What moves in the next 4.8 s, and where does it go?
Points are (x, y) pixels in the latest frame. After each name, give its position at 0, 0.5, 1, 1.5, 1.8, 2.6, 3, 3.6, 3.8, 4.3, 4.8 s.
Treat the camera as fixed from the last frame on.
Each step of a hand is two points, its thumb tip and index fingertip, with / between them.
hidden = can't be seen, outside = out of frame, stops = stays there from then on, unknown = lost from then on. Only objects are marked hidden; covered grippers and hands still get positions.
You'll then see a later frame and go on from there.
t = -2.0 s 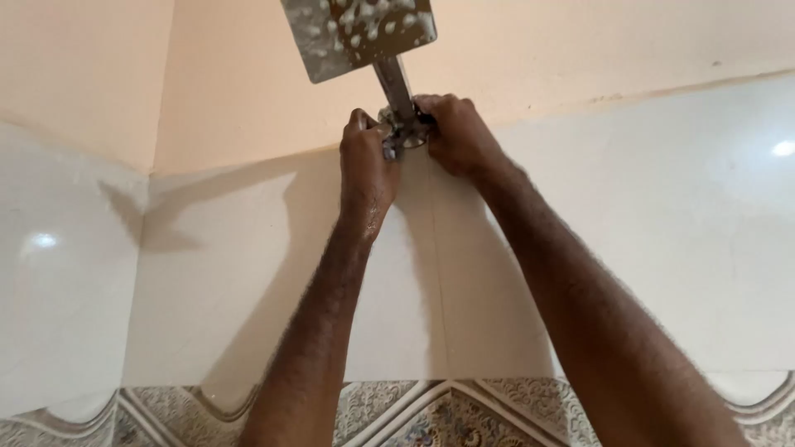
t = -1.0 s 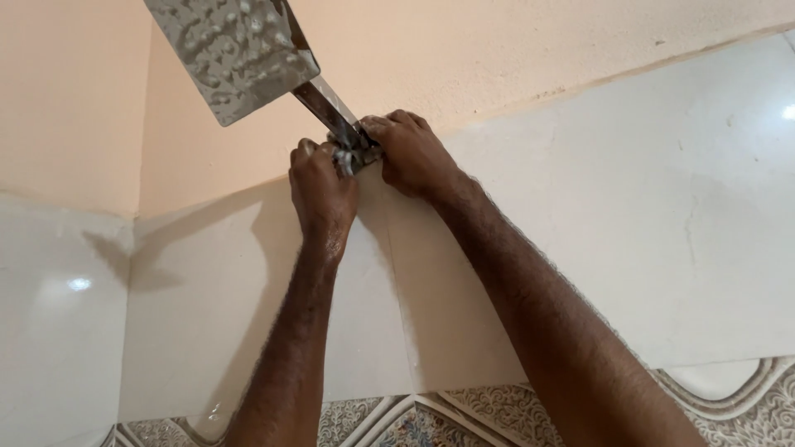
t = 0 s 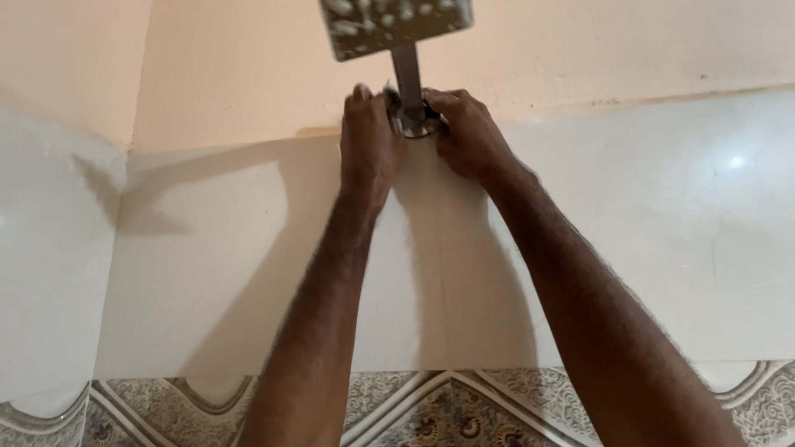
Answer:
green soapy scrub pad: (391, 102) (395, 100) (399, 108) (423, 143) (419, 128) (435, 110) (436, 99) (434, 97) (430, 118) (434, 117) (436, 113)
left hand: (395, 117)/(392, 111) (392, 120)/(391, 109) (402, 129)/(394, 111) (411, 154)/(416, 150) (388, 128)/(379, 108) (421, 120)/(413, 90) (412, 112)/(412, 91) (405, 118)/(407, 93) (405, 113)/(405, 94) (405, 117)/(405, 89) (396, 114)/(408, 87)
right hand: (434, 121)/(408, 113) (440, 128)/(414, 104) (447, 132)/(421, 109) (426, 152)/(428, 117) (426, 145)/(433, 124) (435, 111)/(427, 91) (428, 90)/(431, 95) (430, 94)/(431, 99) (427, 110)/(429, 105) (434, 115)/(430, 104) (434, 102)/(430, 102)

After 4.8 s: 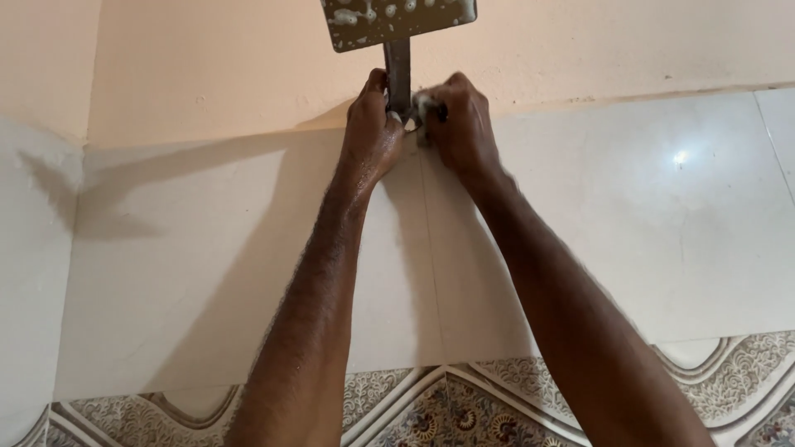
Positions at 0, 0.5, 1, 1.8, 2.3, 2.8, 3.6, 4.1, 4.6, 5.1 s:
green soapy scrub pad: (425, 113) (421, 90) (450, 132) (427, 107) (428, 104) (430, 108) (425, 126) (426, 118) (428, 95) (432, 123)
left hand: (387, 114)/(398, 86) (402, 116)/(399, 89) (420, 118)/(400, 84) (401, 117)/(390, 70) (398, 118)/(392, 66) (409, 120)/(395, 70) (406, 122)/(393, 62) (412, 119)/(400, 70) (403, 118)/(393, 56) (391, 98)/(400, 79)
right hand: (423, 102)/(420, 101) (410, 87)/(413, 89) (440, 121)/(438, 109) (420, 107)/(422, 98) (422, 105)/(424, 96) (428, 108)/(433, 99) (422, 127)/(425, 112) (423, 122)/(423, 115) (421, 88)/(421, 79) (432, 114)/(430, 109)

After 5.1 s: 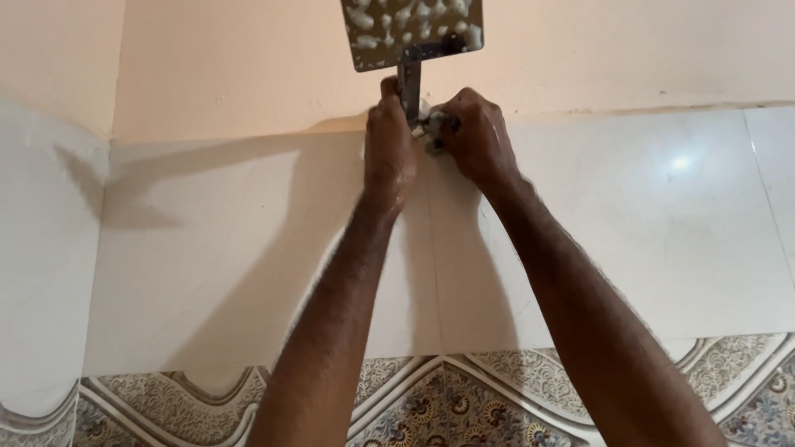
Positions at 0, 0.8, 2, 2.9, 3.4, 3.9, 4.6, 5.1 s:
green soapy scrub pad: (436, 127) (443, 108) (442, 106) (462, 121) (433, 100) (436, 114) (440, 109) (428, 163)
left hand: (398, 102)/(407, 84) (422, 117)/(404, 54) (421, 117)/(400, 52) (416, 118)/(400, 52) (416, 119)/(401, 57) (417, 119)/(400, 52) (424, 121)/(407, 63) (428, 119)/(409, 78)
right hand: (436, 118)/(434, 113) (439, 103)/(435, 97) (440, 102)/(439, 94) (450, 112)/(449, 107) (423, 99)/(425, 95) (429, 114)/(434, 112) (436, 106)/(441, 101) (427, 156)/(425, 147)

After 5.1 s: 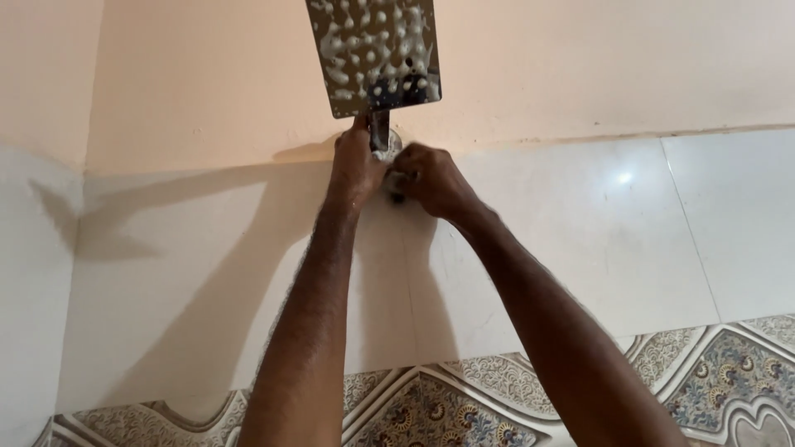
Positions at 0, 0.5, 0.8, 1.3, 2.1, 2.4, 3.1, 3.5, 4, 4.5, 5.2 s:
green soapy scrub pad: (396, 185) (418, 161) (403, 142) (382, 178) outside outside outside outside outside outside hidden
left hand: (395, 145)/(376, 109) (353, 182)/(343, 143) (370, 176)/(348, 126) (373, 183)/(359, 140) outside/(460, 416) outside outside outside outside outside outside
right hand: (395, 180)/(393, 171) (417, 161)/(426, 143) (395, 143)/(400, 130) (384, 181)/(381, 168) outside/(479, 441) outside outside outside outside outside unknown

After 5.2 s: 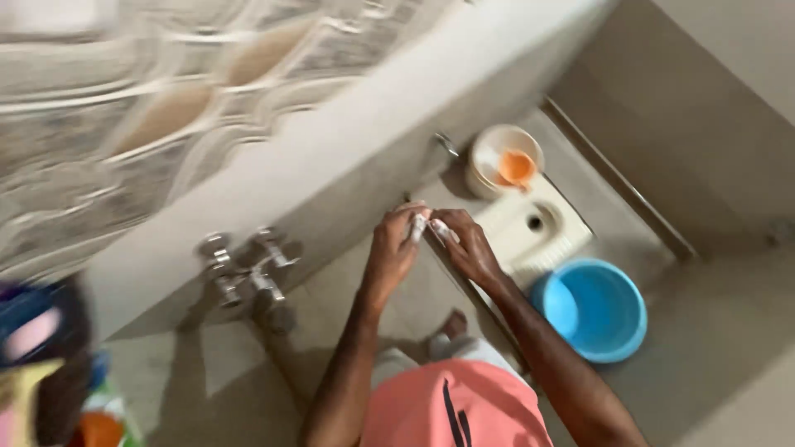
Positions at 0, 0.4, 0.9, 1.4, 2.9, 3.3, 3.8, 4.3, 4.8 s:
light orange plastic mug with spout: (517, 168) (517, 168) (517, 168) (517, 168) (505, 169) (516, 159) (507, 172) (422, 224) (355, 304)
left hand: (420, 218)/(424, 209) (524, 214)/(520, 213) (508, 175)/(506, 177) (505, 171)/(500, 171) (486, 174)/(482, 172) (499, 166)/(498, 170) (490, 182)/(486, 181) (355, 259)/(357, 265) (139, 434)/outside
right hand: (442, 232)/(435, 216) (533, 218)/(529, 217) (533, 182)/(533, 182) (520, 179)/(523, 168) (511, 170)/(510, 167) (526, 166)/(524, 160) (521, 188)/(523, 177) (443, 244)/(439, 230) (389, 316)/(383, 305)

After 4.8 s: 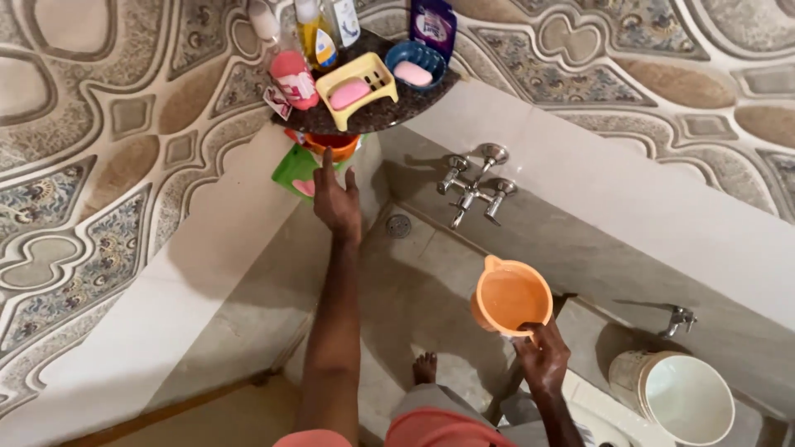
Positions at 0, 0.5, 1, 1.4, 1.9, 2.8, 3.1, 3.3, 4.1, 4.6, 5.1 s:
light orange plastic mug with spout: (512, 298) (511, 290) (526, 311) (590, 374) outside outside outside outside (676, 417) stops
small dark orange plastic cup: (330, 145) (336, 145) (449, 244) (568, 319) (688, 394) (736, 437) (717, 426) (714, 407) (687, 397) (754, 422) outside
left hand: (351, 169)/(323, 148) (344, 164)/(338, 160) (433, 252)/(423, 233) (552, 341)/(556, 328) (674, 407)/(686, 393) (743, 427)/(744, 416) (714, 429)/(726, 430) (717, 422)/(721, 415) (691, 414)/(699, 407) outside outside
right hand: (513, 335)/(523, 326) (513, 329)/(522, 317) (526, 349)/(539, 339) (589, 408)/(609, 397) outside outside outside outside (648, 427)/(656, 429) outside/(750, 441) outside

